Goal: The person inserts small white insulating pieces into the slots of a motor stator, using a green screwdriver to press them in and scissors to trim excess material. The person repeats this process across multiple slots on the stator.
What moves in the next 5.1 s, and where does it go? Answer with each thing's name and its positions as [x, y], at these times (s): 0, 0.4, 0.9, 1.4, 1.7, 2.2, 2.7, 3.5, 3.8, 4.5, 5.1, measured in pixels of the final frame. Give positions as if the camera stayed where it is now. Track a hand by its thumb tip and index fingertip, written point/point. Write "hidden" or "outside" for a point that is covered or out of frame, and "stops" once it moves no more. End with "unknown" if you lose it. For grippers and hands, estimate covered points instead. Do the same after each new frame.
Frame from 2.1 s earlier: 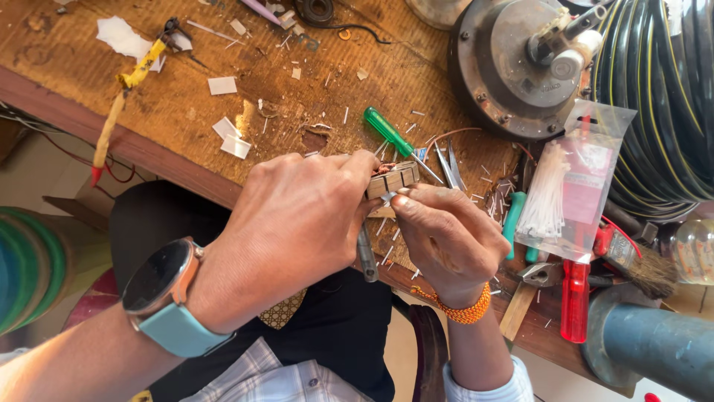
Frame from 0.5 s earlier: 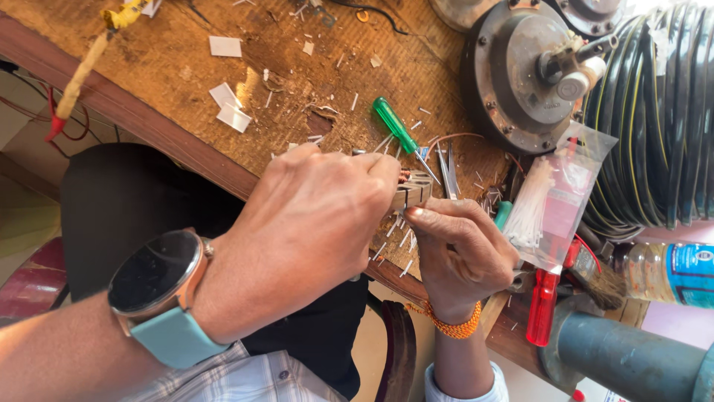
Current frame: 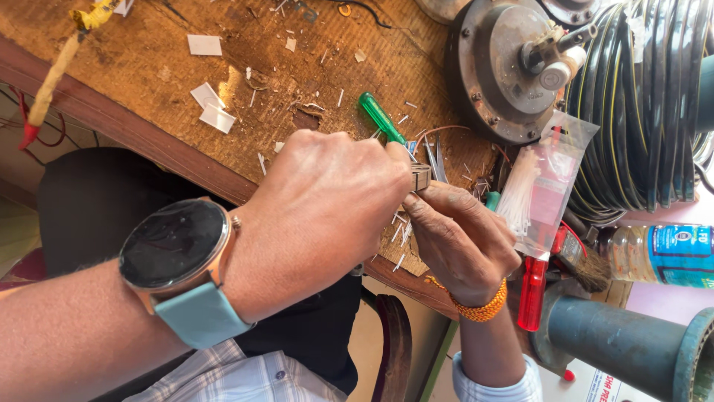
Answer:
round motor stator with copper coils: [415, 178] [417, 180] [416, 176] [348, 176] [367, 173] [388, 157] [406, 153] [418, 153] [418, 144] [360, 156] [403, 149]
small white insulating piece: hidden hidden hidden [369, 193] [374, 197] hidden hidden hidden hidden [372, 176] hidden
left hand: [369, 201]/[370, 186] [379, 198]/[374, 189] [385, 191]/[377, 182] [326, 196]/[336, 173] [336, 186]/[343, 168] [340, 179]/[349, 164] [365, 181]/[361, 164] [374, 180]/[372, 163] [367, 182]/[366, 169] [331, 178]/[327, 161] [358, 182]/[357, 160]
right hand: [414, 200]/[414, 192] [413, 206]/[416, 198] [417, 198]/[414, 190] [372, 193]/[388, 192] [387, 192]/[396, 194] [395, 178]/[403, 171] [398, 185]/[406, 173] [407, 187]/[414, 171] [408, 172]/[416, 160] [382, 171]/[395, 165] [399, 179]/[407, 171]

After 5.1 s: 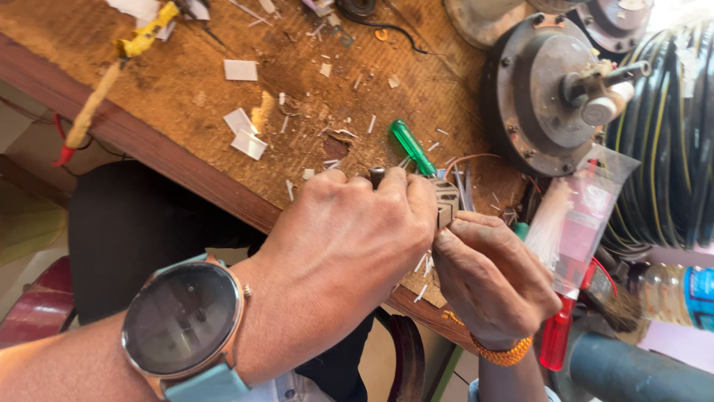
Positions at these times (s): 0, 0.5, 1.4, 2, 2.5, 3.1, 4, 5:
round motor stator with copper coils: [442, 201] [453, 208] [453, 180] [363, 183] [366, 171] [377, 178] [378, 179] [367, 182]
small white insulating piece: hidden hidden hidden [480, 221] [439, 222] [443, 227] [406, 204] [384, 197]
left hand: [392, 231]/[394, 210] [401, 236]/[400, 220] [404, 214]/[406, 201] [364, 211]/[368, 168] [367, 193]/[388, 135] [382, 196]/[392, 154] [398, 190]/[410, 162] [358, 205]/[366, 168]
right hand: [433, 228]/[445, 224] [441, 246]/[449, 226] [437, 205]/[443, 200] [473, 233]/[487, 202] [442, 226]/[448, 217] [441, 226]/[452, 220] [414, 203]/[421, 203] [402, 196]/[410, 192]

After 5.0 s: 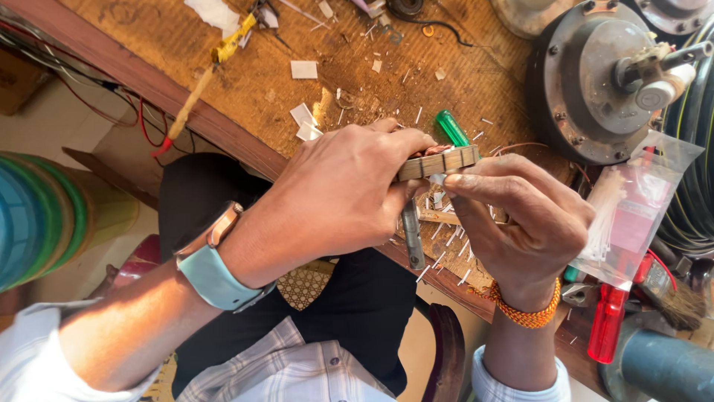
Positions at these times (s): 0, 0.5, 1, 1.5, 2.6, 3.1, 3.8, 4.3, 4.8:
round motor stator with copper coils: [422, 166] [459, 164] [483, 153] [464, 146] [461, 133] [469, 129] [406, 204] [391, 215] [402, 200]
small white insulating piece: [438, 179] [444, 172] [450, 166] [456, 160] [455, 149] hidden hidden hidden hidden
left hand: [413, 187]/[420, 154] [419, 180]/[420, 165] [433, 186]/[437, 171] [440, 163]/[427, 153] [433, 158]/[424, 148] [433, 155]/[433, 151] [392, 221]/[423, 186] [383, 247]/[393, 201] [404, 230]/[400, 191]
right hand: [455, 178]/[464, 173] [463, 187]/[470, 179] [482, 186]/[490, 174] [480, 172]/[478, 158] [482, 160]/[474, 147] [479, 160]/[479, 148] [407, 215]/[448, 178] [393, 237]/[425, 206] [412, 210]/[432, 191]

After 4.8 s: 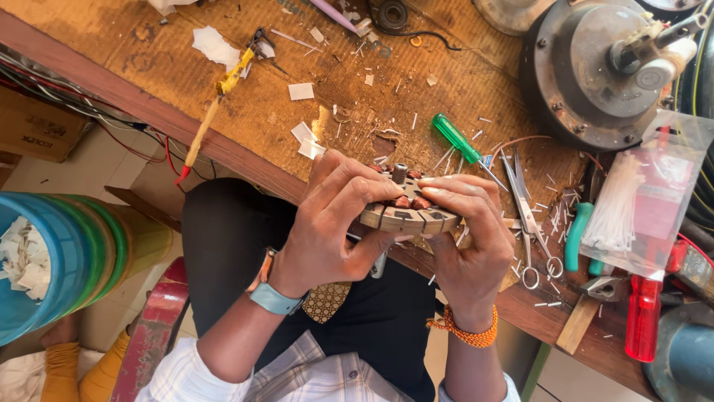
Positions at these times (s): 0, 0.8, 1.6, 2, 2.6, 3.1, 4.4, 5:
round motor stator with copper coils: [399, 201] [395, 199] [388, 187] [389, 200] [392, 199] [397, 195] [448, 168] [439, 169]
green-handled screwdriver: [465, 148] [465, 148] [465, 148] [465, 148] [464, 145] [650, 259] [571, 266] [536, 250]
left hand: [405, 231]/[395, 192] [396, 221]/[383, 199] [402, 206]/[381, 179] [375, 206]/[371, 192] [373, 238]/[393, 201] [386, 224]/[401, 204] [442, 181]/[469, 153] [430, 197]/[468, 150]
right hand: [412, 211]/[429, 190] [420, 217]/[433, 193] [404, 211]/[417, 176] [492, 243]/[511, 220] [455, 162]/[467, 117] [633, 249]/[658, 223] [573, 269]/[618, 268] [523, 246]/[560, 245]

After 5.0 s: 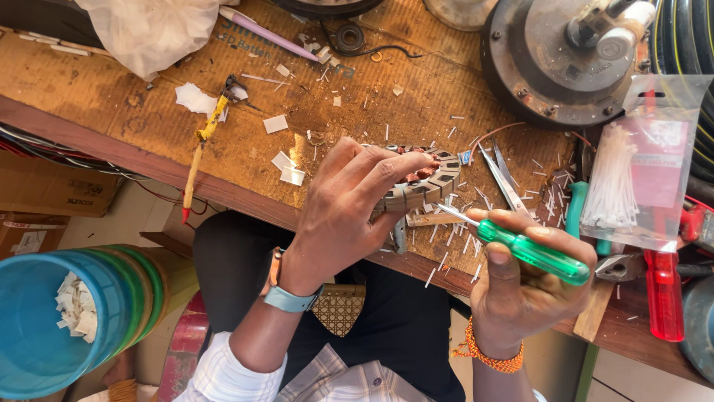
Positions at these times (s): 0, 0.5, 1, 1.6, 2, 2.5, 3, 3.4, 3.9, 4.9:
green-handled screwdriver: [513, 242] [501, 249] [502, 248] [462, 261] [497, 228] [522, 255] [524, 214] [528, 215] [511, 192] [505, 184]
left hand: [407, 205]/[426, 158] [415, 205]/[420, 170] [410, 194]/[423, 168] [412, 195]/[425, 167] [407, 200]/[423, 167] [409, 200]/[422, 164] [395, 211]/[414, 160] stops
right hand: [497, 240]/[537, 234] [482, 246]/[528, 239] [482, 243]/[526, 234] [438, 246]/[472, 237] [470, 220]/[498, 211] [497, 246]/[538, 230] [508, 215]/[541, 197] [507, 215]/[545, 198] [496, 192]/[530, 160] [490, 182]/[515, 156]

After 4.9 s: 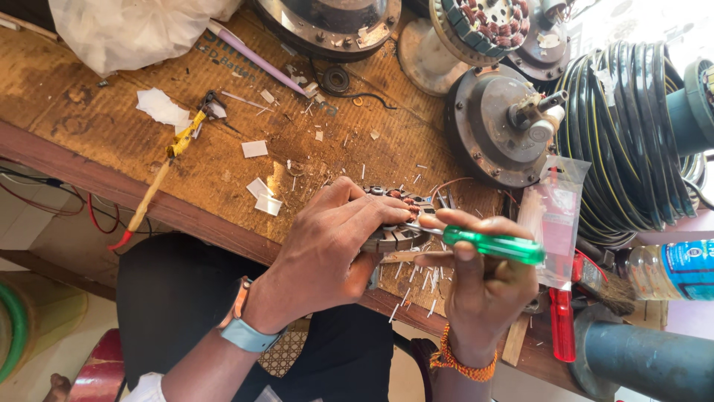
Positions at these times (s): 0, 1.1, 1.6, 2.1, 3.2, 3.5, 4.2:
round motor stator with copper coils: [386, 221] [390, 224] [420, 233] [422, 232] [397, 222] [409, 226] [378, 209]
green-handled screwdriver: [475, 240] [572, 300] [563, 307] [560, 317] [516, 315] stops
left hand: [370, 250]/[405, 212] [375, 254]/[419, 205] [417, 238]/[467, 212] [388, 226]/[416, 203] [407, 202]/[390, 195] [418, 260]/[399, 224] [353, 167]/[336, 162]
right hand: [461, 237]/[479, 216] [570, 307]/[573, 292] [564, 315]/[566, 296] [558, 318]/[563, 301] [510, 319]/[518, 295] stops

